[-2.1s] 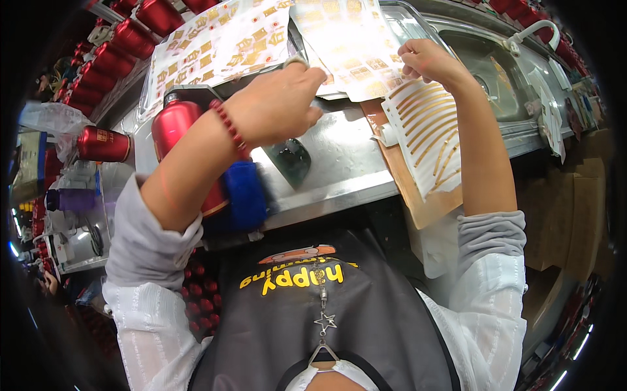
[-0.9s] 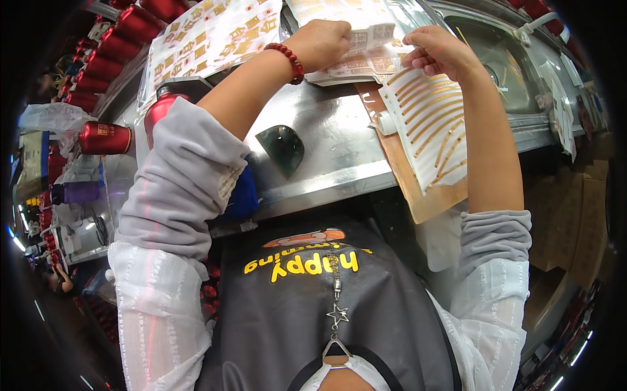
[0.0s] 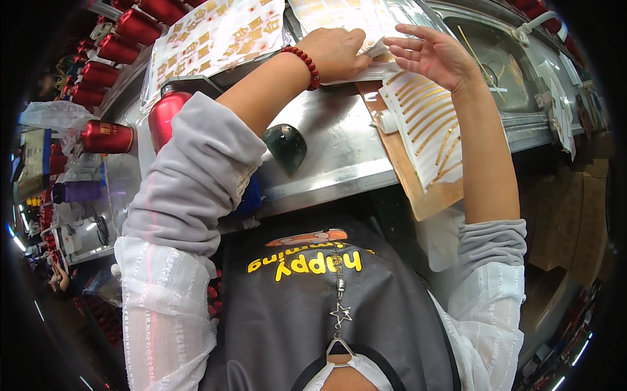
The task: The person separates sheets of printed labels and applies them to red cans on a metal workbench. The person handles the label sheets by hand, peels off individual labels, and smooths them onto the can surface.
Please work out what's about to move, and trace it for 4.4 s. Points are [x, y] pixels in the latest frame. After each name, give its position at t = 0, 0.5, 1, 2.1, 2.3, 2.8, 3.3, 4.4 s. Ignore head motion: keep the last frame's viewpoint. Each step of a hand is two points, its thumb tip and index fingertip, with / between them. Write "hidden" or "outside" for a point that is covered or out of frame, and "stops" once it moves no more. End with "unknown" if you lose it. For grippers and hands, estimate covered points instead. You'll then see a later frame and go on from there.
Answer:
stack of narrow gold label sheets: [348, 20] [340, 6] [339, 2] [430, 36] [434, 40] [438, 42] [422, 28] [430, 14]
stack of gold label sheets with green emblems: hidden hidden hidden [371, 12] [371, 12] [371, 12] [371, 12] [356, 34]
left hand: [368, 59]/[351, 48] [359, 49]/[353, 48] [374, 46]/[365, 34] outside outside/[390, 1] [403, 2]/[385, 1] outside [316, 24]/[314, 28]
right hand: [409, 26]/[396, 31] [397, 22]/[371, 47] [384, 35]/[378, 34] [470, 60]/[454, 44] [471, 66]/[454, 50] [474, 67]/[459, 52] [468, 59]/[454, 46] [400, 19]/[400, 25]

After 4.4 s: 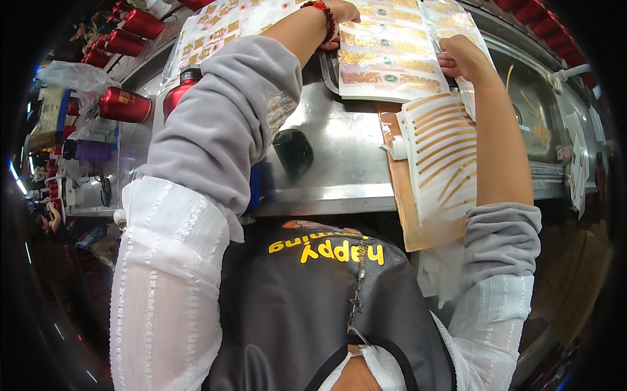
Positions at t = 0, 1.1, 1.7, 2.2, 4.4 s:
stack of gold label sheets with green emblems: [387, 51] [386, 49] [369, 50] [371, 46] [381, 54]
white sheet with curved gold stripes: [576, 161] [576, 161] [576, 161] [576, 161] [583, 137]
left hand: [351, 31]/[349, 34] [357, 20]/[351, 22] [330, 24]/[324, 25] [334, 32]/[324, 3] unknown
right hand: [436, 42]/[436, 48] [430, 43]/[428, 48] [411, 40]/[413, 49] [538, 138]/[534, 135] unknown

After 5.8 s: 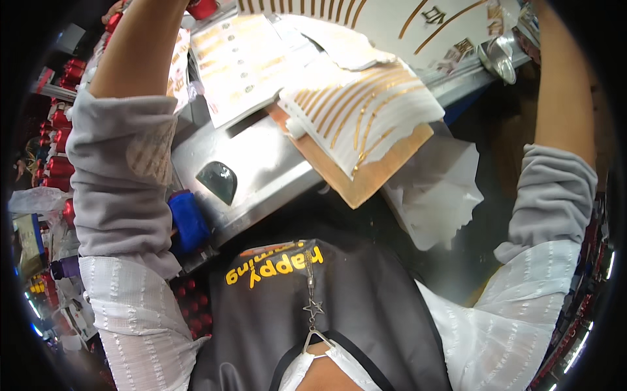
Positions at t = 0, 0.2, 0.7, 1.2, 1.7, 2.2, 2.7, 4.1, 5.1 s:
white sheet with curved gold stripes: [382, 20] outside [223, 88] [230, 109] [238, 108] [224, 113] [228, 111] [242, 116] [225, 119]
left hand: outside outside [136, 61]/[142, 58] [162, 76]/[161, 80] [203, 84]/[206, 65] [236, 164]/[235, 135] [265, 167]/[272, 141] [277, 49]/[278, 47] [261, 172]/[276, 149]
right hand: outside outside outside [271, 50]/[271, 42] [279, 45]/[272, 37] [276, 41]/[271, 38] [290, 42]/[291, 44] [319, 60]/[318, 57] [326, 52]/[324, 53]

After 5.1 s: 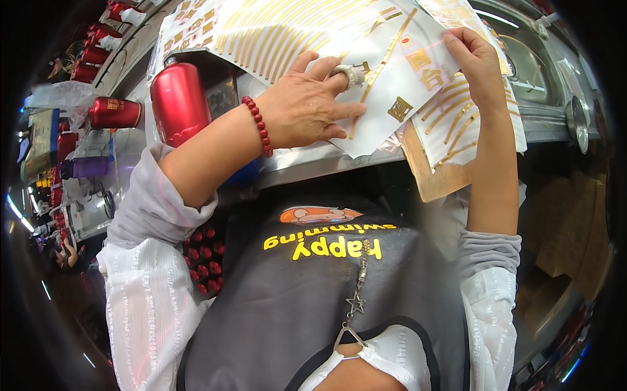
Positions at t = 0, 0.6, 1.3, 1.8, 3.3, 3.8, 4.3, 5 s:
white sheet with curved gold stripes: [333, 54] [329, 48] [332, 30] outside hidden hidden hidden hidden
strip of clear film with gold labels: [423, 66] [423, 66] [431, 73] [464, 15] [531, 28] [524, 36] stops
small gold label scrap: [400, 109] [400, 109] [400, 109] [400, 109] [400, 109] [400, 109] [494, 25] hidden
left hand: [340, 127]/[366, 109] [272, 12]/outside outside unknown
right hand: [447, 37]/[442, 37] [442, 39]/[433, 32] [458, 40]/[445, 35] [492, 25]/[481, 18] [521, 44]/[518, 45] outside [499, 20]/[489, 15] outside

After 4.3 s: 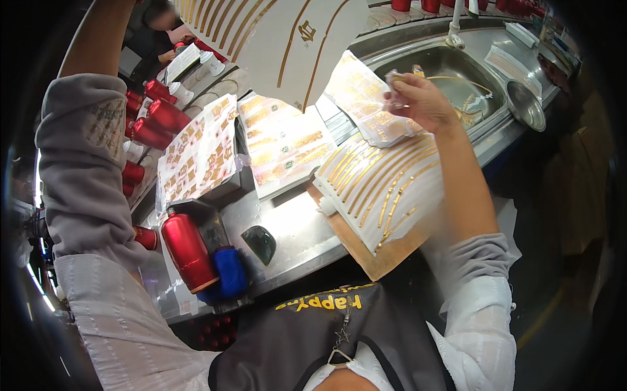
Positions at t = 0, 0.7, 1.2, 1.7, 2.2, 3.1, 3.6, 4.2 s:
white sheet with curved gold stripes: [274, 34] [252, 33] [387, 111] [408, 158] [437, 169] [390, 189] [386, 204] [386, 238]
right hand: [398, 80]/[391, 80] [349, 59]/[340, 60] [444, 83]/[437, 68] [497, 180]/[487, 162] [513, 219]/[509, 193] [480, 220]/[475, 196] [461, 237]/[457, 215] [459, 289]/[465, 259]

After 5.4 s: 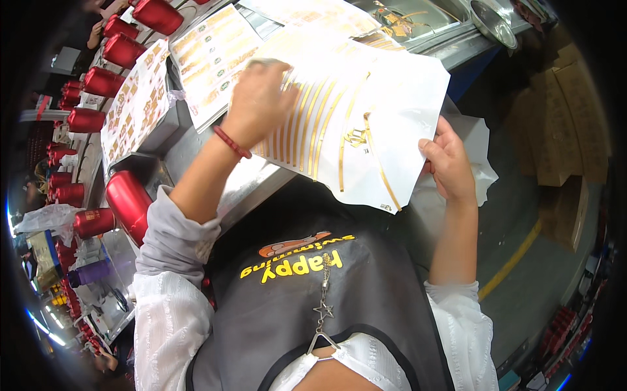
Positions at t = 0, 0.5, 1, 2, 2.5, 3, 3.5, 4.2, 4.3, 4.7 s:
white sheet with curved gold stripes: [343, 112] [320, 123] [343, 137] [327, 137] [307, 125] [305, 118] [313, 114] [320, 113] stops
left hand: [292, 91]/[284, 71] [256, 65]/[252, 62] [279, 42]/[279, 36] [272, 54]/[274, 50] [233, 56]/[223, 60] [226, 86]/[222, 88] [226, 90]/[221, 89] [323, 176]/[347, 159] [317, 168]/[335, 149] [307, 150]/[318, 121]
right hand: [420, 139]/[414, 113] [421, 171]/[417, 130] [440, 200]/[434, 174] [427, 184]/[422, 176] [418, 148]/[423, 137] [278, 39]/[274, 35] [316, 30]/[308, 25] [385, 120]/[378, 103] [384, 108]/[377, 92] [360, 109]/[352, 92]

